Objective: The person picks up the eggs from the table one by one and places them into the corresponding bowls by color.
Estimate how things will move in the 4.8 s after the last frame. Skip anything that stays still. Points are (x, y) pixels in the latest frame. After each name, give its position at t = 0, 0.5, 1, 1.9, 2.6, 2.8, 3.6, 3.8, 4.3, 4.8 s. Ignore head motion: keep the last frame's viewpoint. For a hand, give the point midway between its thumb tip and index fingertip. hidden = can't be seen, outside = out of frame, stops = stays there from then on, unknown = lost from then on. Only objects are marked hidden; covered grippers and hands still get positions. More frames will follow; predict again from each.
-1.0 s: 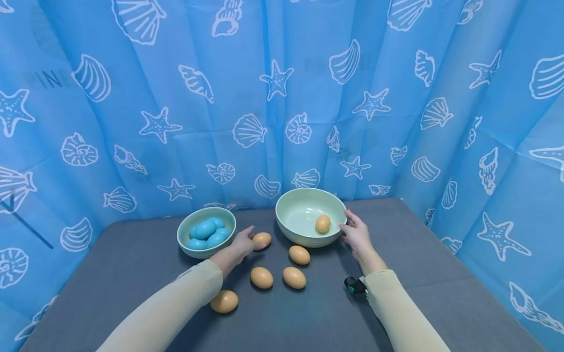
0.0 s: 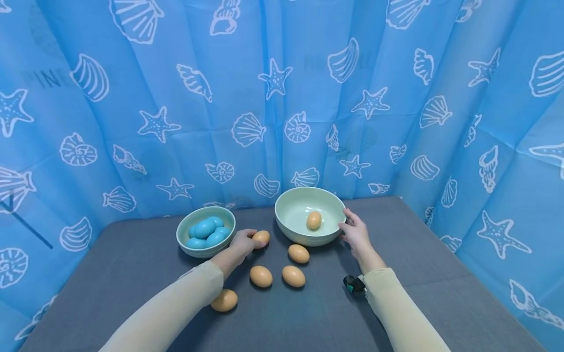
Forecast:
brown egg: (261, 239) (262, 231) (268, 221) (280, 213) (292, 207) (296, 207) (306, 212) (306, 214) (305, 219) (305, 219)
left hand: (266, 236) (267, 230) (275, 220) (288, 212) (299, 206) (302, 207) (311, 213) (310, 214) stops

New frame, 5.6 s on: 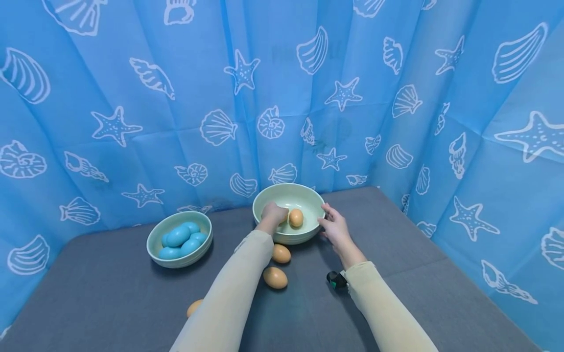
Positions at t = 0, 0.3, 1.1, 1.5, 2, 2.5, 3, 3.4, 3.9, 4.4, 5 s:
brown egg: (194, 309) (194, 309) (194, 309) (194, 309) (194, 309) (194, 309) (194, 309) (194, 309) (195, 312) (198, 307) (208, 287)
left hand: (288, 210) (283, 201) (256, 209) (243, 230) (224, 253) (216, 267) (211, 291) (207, 303) (209, 307) (211, 304) (220, 281)

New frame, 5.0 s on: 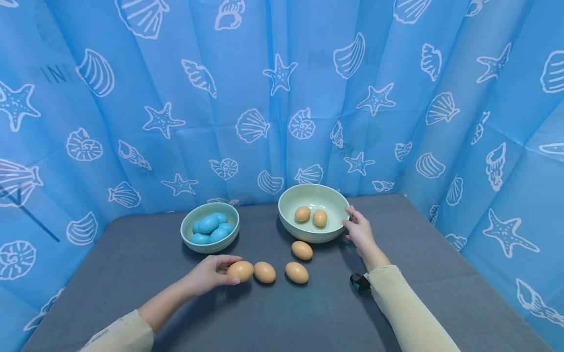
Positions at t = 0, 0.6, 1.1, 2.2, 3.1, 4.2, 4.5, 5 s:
brown egg: (240, 272) (247, 258) (258, 242) (288, 220) (306, 214) (317, 228) stops
left hand: (247, 270) (254, 254) (264, 240) (296, 219) (313, 212) (320, 230) (320, 227) (318, 224)

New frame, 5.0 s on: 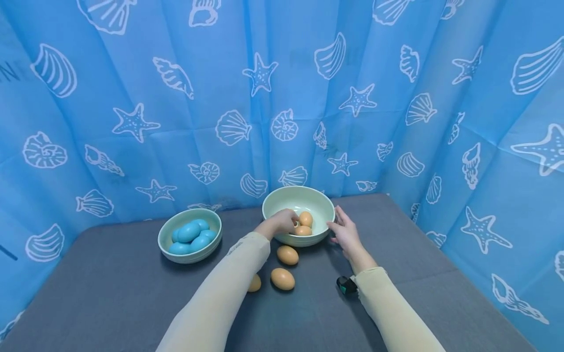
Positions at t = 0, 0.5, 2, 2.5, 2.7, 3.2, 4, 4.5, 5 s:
brown egg: (254, 283) (254, 283) (247, 282) (252, 274) (255, 269) (265, 249) (280, 223) (289, 212) (293, 212)
left hand: (303, 227) (290, 214) (255, 274) (258, 271) (262, 266) (272, 246) (285, 220) (293, 210) (300, 214)

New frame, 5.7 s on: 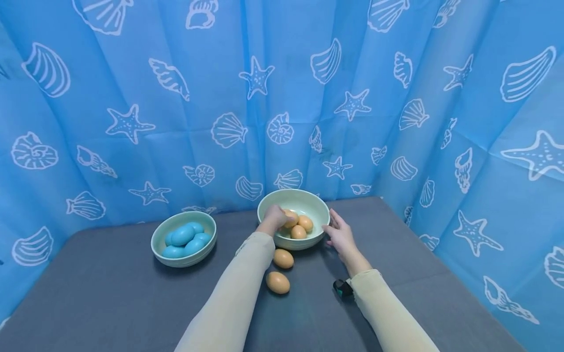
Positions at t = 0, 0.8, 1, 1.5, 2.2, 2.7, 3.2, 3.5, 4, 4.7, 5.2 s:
brown egg: (278, 283) (278, 283) (278, 283) (278, 283) (278, 283) (278, 283) (278, 283) (277, 283) (277, 283) (275, 279) (279, 260)
left hand: (297, 220) (293, 223) (291, 213) (278, 215) (275, 254) (279, 273) (282, 279) (283, 279) (284, 282) (284, 280) (287, 261)

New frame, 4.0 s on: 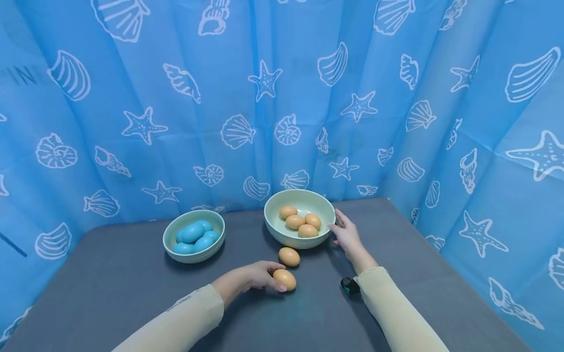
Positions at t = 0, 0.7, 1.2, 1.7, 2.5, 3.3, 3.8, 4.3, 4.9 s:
brown egg: (284, 280) (282, 275) (286, 257) (288, 238) (292, 222) (297, 222) (302, 225) (303, 231) (295, 233)
left hand: (291, 279) (290, 277) (293, 259) (296, 237) (299, 221) (305, 225) (308, 227) (306, 233) (300, 221)

